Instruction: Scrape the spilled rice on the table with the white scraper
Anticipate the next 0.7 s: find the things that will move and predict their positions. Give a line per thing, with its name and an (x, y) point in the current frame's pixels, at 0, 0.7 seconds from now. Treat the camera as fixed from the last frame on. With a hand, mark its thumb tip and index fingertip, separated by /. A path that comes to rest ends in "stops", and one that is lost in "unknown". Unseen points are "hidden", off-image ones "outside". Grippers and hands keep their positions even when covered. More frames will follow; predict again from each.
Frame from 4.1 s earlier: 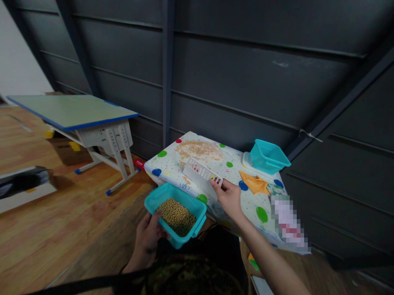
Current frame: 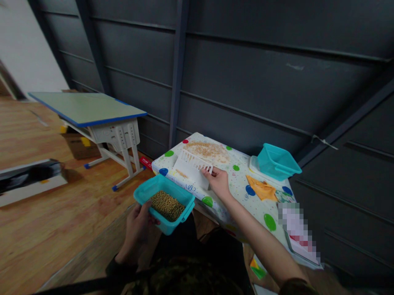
white slotted plastic scraper: (195, 166) (203, 165)
right hand: (200, 168)/(204, 177) (211, 169)/(219, 183)

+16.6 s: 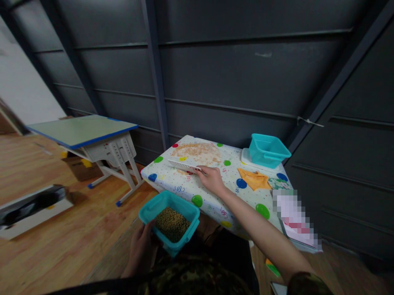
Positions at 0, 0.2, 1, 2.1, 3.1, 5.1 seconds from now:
white slotted plastic scraper: (183, 166) (184, 166) (186, 170) (180, 178) (178, 180) (211, 164)
right hand: (195, 171)/(190, 171) (195, 170)/(191, 172) (192, 174)/(189, 174) (188, 179)/(186, 179) (187, 182)/(184, 184) (218, 163)/(228, 174)

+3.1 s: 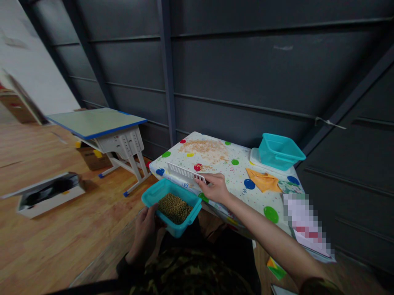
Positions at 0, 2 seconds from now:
white slotted plastic scraper: (186, 176) (220, 162)
right hand: (195, 179)/(192, 181) (227, 161)/(236, 173)

